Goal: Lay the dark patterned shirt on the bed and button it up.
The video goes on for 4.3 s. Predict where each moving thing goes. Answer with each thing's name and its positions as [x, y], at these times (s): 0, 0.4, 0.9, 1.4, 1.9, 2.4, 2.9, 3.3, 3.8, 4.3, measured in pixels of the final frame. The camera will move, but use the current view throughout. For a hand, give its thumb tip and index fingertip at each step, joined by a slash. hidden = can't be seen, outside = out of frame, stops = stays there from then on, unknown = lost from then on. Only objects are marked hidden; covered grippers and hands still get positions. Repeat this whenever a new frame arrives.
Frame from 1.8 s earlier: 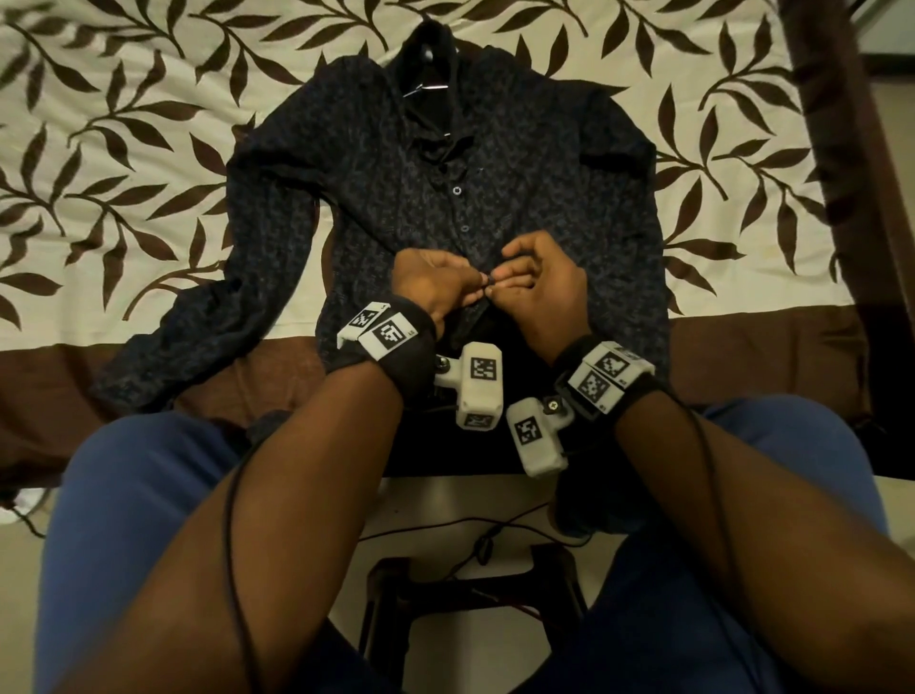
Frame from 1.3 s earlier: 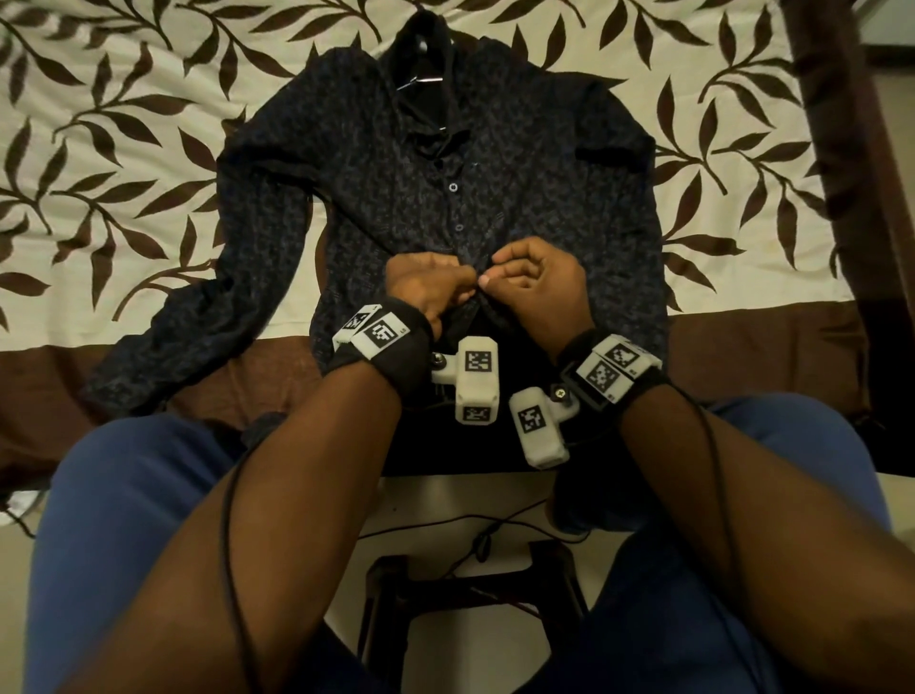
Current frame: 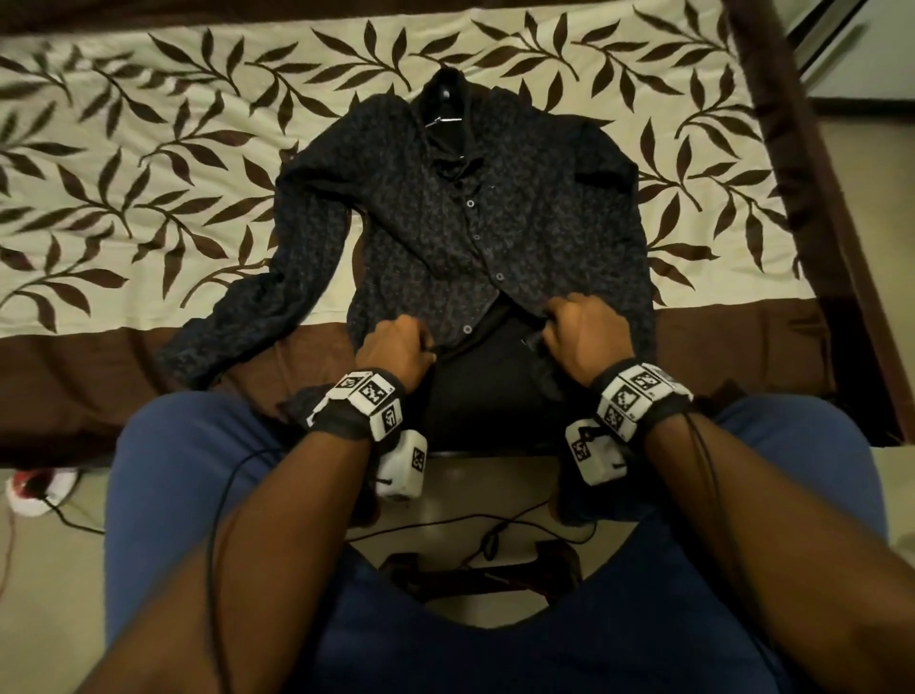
dark patterned shirt: [486, 250] [487, 251] [484, 260] stops
left hand: [435, 354]/[428, 346] [424, 339]/[418, 356] [472, 342]/[479, 337] [467, 347]/[477, 354] [485, 336]/[490, 336] [487, 335]/[491, 338] [491, 335]/[494, 335] [493, 333]/[494, 329] [496, 332]/[495, 329] [482, 332]/[494, 329]
right hand: [548, 322]/[554, 315] [558, 283]/[548, 290] [531, 321]/[534, 312] [530, 320]/[531, 319] [526, 330]/[527, 324] [520, 322]/[524, 333] [521, 321]/[521, 314] [513, 331]/[505, 309] [508, 334]/[506, 315] [498, 336]/[503, 322]

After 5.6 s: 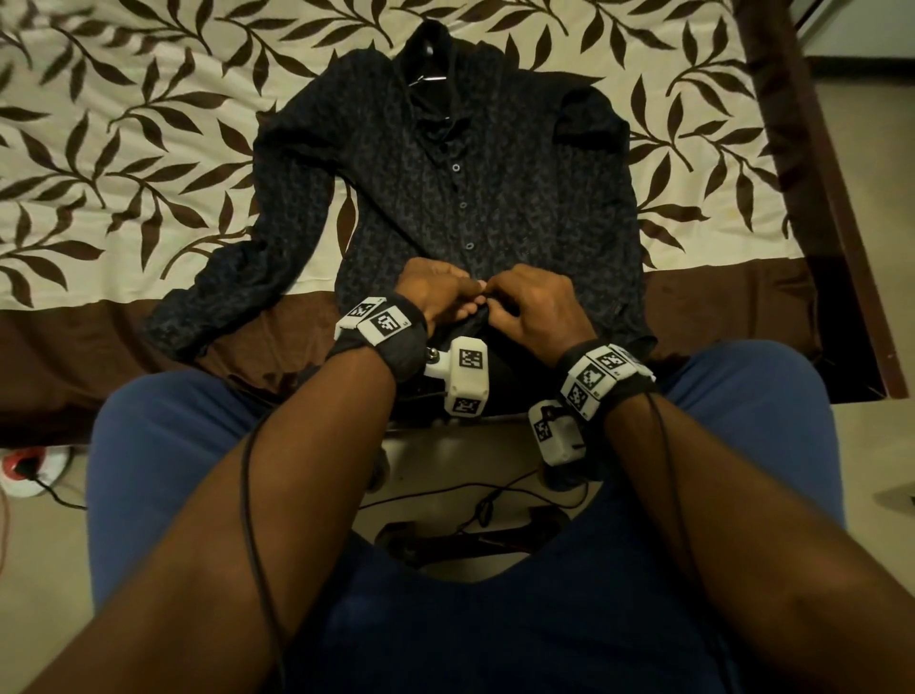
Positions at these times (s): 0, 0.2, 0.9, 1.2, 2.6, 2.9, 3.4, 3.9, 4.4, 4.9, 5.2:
dark patterned shirt: [475, 226] [473, 225] [476, 223] [475, 223] [478, 235] [470, 232] [467, 230] [467, 219] [468, 205] [465, 115] [443, 149]
metal wire hanger: [427, 79] [427, 79] [427, 79] [427, 79] [427, 79] [427, 79] [427, 79] [437, 44] [450, 25] outside outside
left hand: [482, 287]/[472, 284] [483, 287]/[477, 287] [494, 282]/[479, 277] [493, 291]/[481, 278] [435, 351]/[433, 338] [442, 328]/[424, 347] [292, 170]/[264, 158] [301, 165]/[277, 154] [270, 167]/[253, 144] [194, 72]/[173, 56] [290, 164]/[279, 161]
right hand: [493, 299]/[496, 295] [498, 294]/[501, 292] [503, 294]/[504, 292] [501, 274]/[496, 278] [542, 303]/[540, 289] [514, 269]/[509, 272] [434, 59]/[427, 56] [406, 75]/[421, 59] outside outside outside

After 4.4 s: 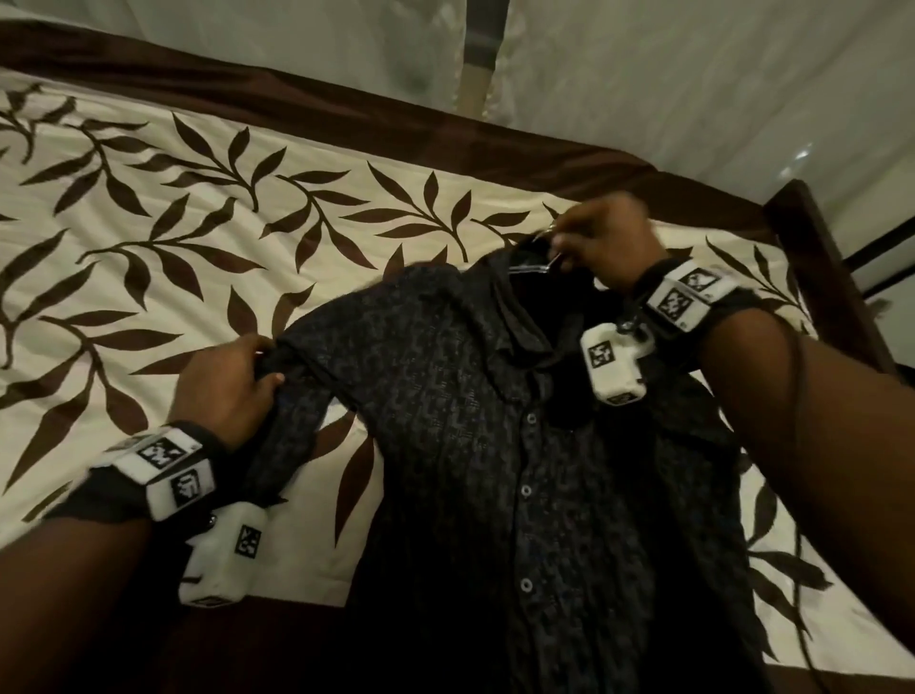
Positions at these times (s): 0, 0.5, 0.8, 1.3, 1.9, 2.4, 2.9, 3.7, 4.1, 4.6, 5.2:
dark patterned shirt: [529, 494] [556, 392] [519, 427] [527, 480] [538, 534] [553, 555] [534, 492] [535, 481] [530, 462] [534, 465] [539, 469]
metal wire hanger: [540, 266] [626, 103] [530, 225] stops
left hand: [277, 374]/[265, 338] [222, 252]/[203, 224] [307, 395]/[292, 382] outside/[289, 683] outside outside outside [518, 662]/[520, 633] [501, 609]/[502, 599] [510, 607]/[525, 615] [518, 614]/[526, 611]
right hand: [559, 241]/[550, 240] [703, 40]/[703, 22] [625, 259]/[616, 242] outside/[714, 681] outside outside outside [550, 668]/[554, 634] [563, 602]/[558, 604] [559, 607]/[561, 611] [550, 615]/[548, 617]

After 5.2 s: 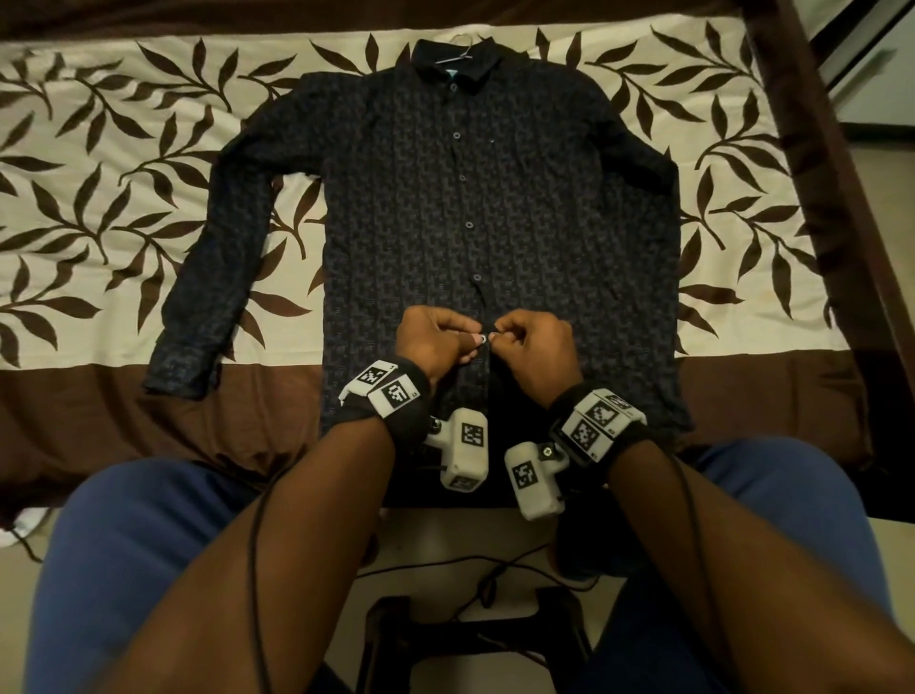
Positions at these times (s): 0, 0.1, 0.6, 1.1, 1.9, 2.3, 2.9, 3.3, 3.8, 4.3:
left hand: [476, 342]/[478, 336] [476, 340]/[478, 334] [476, 340]/[478, 335] [489, 313]/[477, 335] [479, 332]/[470, 323] [480, 337]/[476, 325] [478, 344]/[474, 326] [481, 341]/[478, 322] [478, 337]/[470, 313] [487, 426]/[484, 421]
right hand: [497, 337]/[496, 339] [498, 337]/[503, 339] [489, 345]/[492, 344] [477, 346]/[494, 346] [492, 331]/[489, 334] [498, 330]/[488, 338] [495, 333]/[491, 339] [495, 340]/[494, 336] [495, 331]/[492, 335] [490, 418]/[511, 389]

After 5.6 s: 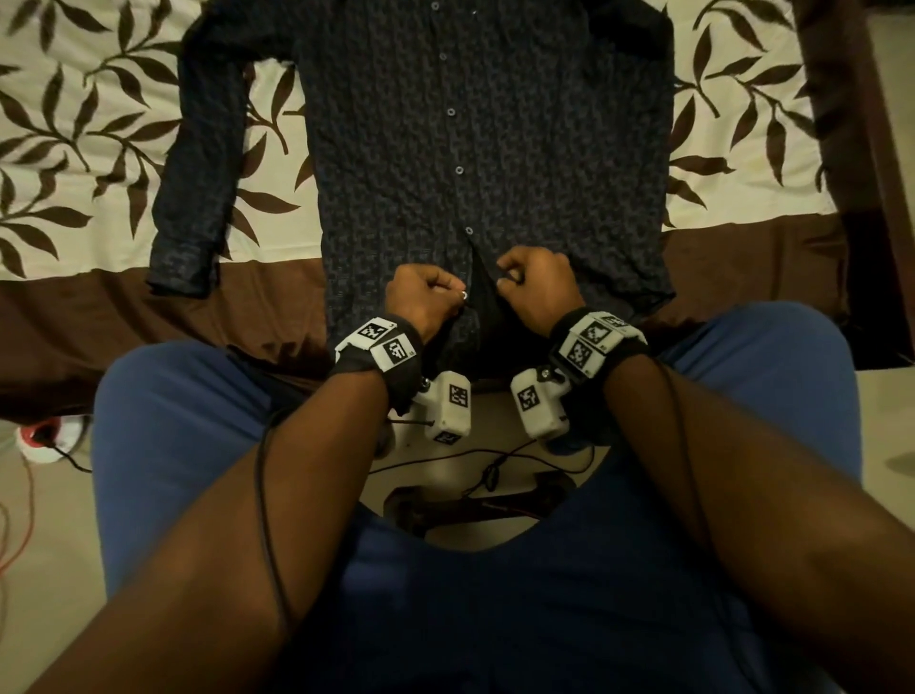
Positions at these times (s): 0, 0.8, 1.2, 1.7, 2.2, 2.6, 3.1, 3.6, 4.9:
left hand: [457, 295]/[464, 294] [475, 292]/[480, 286] [478, 289]/[480, 283] [486, 278]/[482, 288] [474, 288]/[473, 285] [473, 291]/[467, 273] [475, 289]/[471, 271] [478, 329]/[468, 311] [241, 45]/[192, 18]
right hand: [503, 279]/[500, 269] [486, 285]/[485, 269] [482, 286]/[484, 273] [489, 298]/[489, 275] [486, 298]/[488, 270] [483, 294]/[489, 274] [485, 282]/[491, 279] [523, 296]/[519, 295] [488, 14]/[481, 12]

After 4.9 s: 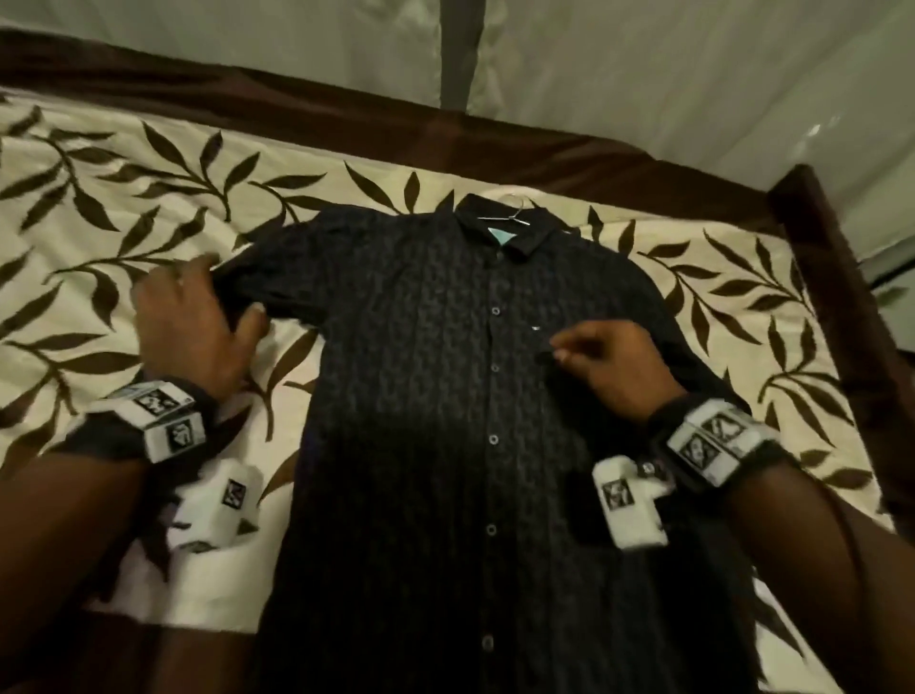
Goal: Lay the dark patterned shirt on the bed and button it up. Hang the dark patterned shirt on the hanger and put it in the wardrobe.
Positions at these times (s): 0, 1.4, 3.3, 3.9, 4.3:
left hand: [259, 310]/[209, 271] outside unknown

